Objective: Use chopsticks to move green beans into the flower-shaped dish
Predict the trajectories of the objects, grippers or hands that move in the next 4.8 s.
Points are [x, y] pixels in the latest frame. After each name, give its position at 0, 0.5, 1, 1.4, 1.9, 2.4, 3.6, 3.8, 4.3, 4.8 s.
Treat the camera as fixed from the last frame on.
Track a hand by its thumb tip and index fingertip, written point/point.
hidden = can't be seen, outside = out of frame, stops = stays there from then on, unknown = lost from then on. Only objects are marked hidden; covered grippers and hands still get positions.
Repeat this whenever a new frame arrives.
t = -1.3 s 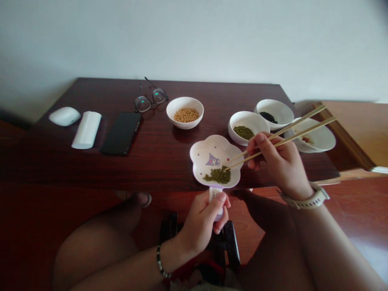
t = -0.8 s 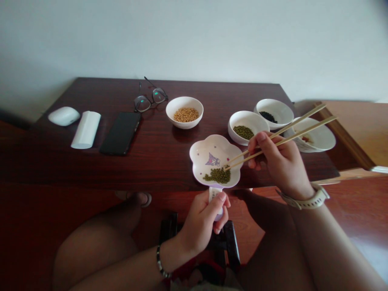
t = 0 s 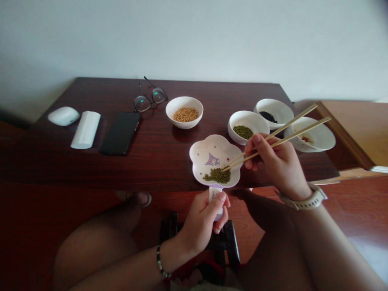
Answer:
pair of wooden chopsticks: [272, 141] [272, 140] [270, 141] [269, 142] [271, 141] [272, 140] [289, 147] [284, 148] [275, 148] [276, 148]
left hand: [224, 192]/[228, 208] [224, 192]/[228, 208] [224, 191]/[228, 207] [225, 192]/[228, 208] [225, 192]/[229, 207] [225, 192]/[228, 207] [229, 195]/[230, 208] stops
right hand: [255, 135]/[247, 153] [256, 134]/[248, 153] [253, 136]/[246, 153] [253, 136]/[246, 154] [254, 136]/[246, 153] [256, 134]/[249, 152] [275, 138]/[260, 155] [273, 138]/[257, 155] [268, 140]/[251, 154] [267, 139]/[251, 154]

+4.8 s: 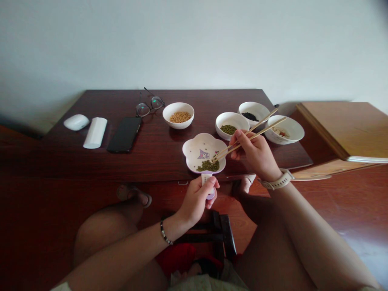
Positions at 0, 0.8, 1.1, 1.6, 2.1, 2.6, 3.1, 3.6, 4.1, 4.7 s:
pair of wooden chopsticks: [246, 137] [270, 121] [270, 119] [247, 128] [245, 129] [242, 131] [236, 133] [234, 135] stops
right hand: [238, 131]/[230, 145] [270, 108]/[257, 123] [273, 106]/[258, 118] [237, 121]/[231, 137] [235, 123]/[230, 139] [232, 125]/[228, 140] [227, 128]/[223, 143] [224, 129]/[221, 145] [221, 131]/[220, 145] [220, 131]/[218, 146]

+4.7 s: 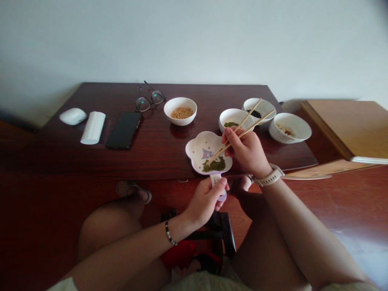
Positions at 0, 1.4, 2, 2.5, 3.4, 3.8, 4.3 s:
pair of wooden chopsticks: [238, 135] [232, 139] [229, 138] stops
left hand: [226, 178]/[227, 191] [230, 179]/[230, 192] [230, 179]/[232, 192] [231, 178]/[232, 192] [232, 179]/[235, 195] stops
right hand: [226, 129]/[223, 144] [222, 132]/[221, 146] [219, 132]/[218, 146] stops

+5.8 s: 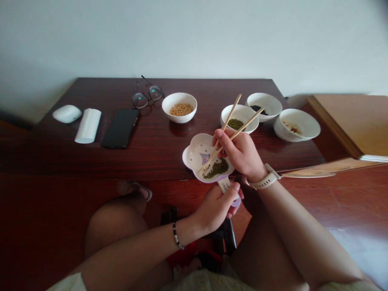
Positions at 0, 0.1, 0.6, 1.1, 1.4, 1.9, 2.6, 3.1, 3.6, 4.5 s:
pair of wooden chopsticks: [226, 137] [227, 136] [226, 138] [225, 139] [224, 140] [221, 141] [214, 139] [210, 139] [208, 139] [223, 127]
left hand: [239, 182]/[242, 199] [239, 182]/[242, 199] [238, 182]/[242, 199] [238, 182]/[242, 199] [240, 182]/[244, 199] [244, 182]/[248, 198] [232, 179]/[239, 198] stops
right hand: [217, 132]/[215, 147] [220, 130]/[215, 147] [218, 132]/[215, 148] [216, 134]/[215, 149] [216, 133]/[215, 149] [217, 132]/[217, 150] [202, 129]/[208, 141] [202, 132]/[207, 138] [201, 132]/[206, 133] [214, 126]/[219, 131]

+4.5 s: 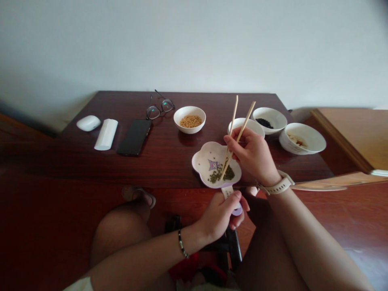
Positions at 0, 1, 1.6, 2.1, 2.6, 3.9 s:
pair of wooden chopsticks: [233, 140] [284, 152] [271, 148] [257, 148] [269, 147] [268, 148]
left hand: [240, 191]/[247, 211] [244, 195]/[249, 212] [240, 193]/[245, 210] [236, 191]/[239, 210] stops
right hand: [224, 138]/[229, 143] [273, 143]/[258, 157] [258, 141]/[249, 156] [250, 140]/[245, 155] [261, 138]/[252, 155] [255, 142]/[248, 159]

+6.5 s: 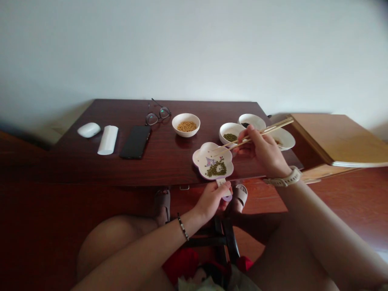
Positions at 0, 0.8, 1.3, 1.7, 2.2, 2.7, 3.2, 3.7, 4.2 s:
pair of wooden chopsticks: [257, 135] [244, 145] [247, 143] [245, 143] [245, 144] [244, 144] [244, 144] [271, 129] [253, 136]
right hand: [250, 126]/[242, 139] [237, 139]/[233, 153] [239, 135]/[235, 150] [236, 138]/[232, 152] [236, 138]/[232, 152] [236, 138]/[232, 152] [236, 138]/[233, 152] [269, 119]/[261, 131] [249, 126]/[240, 139]

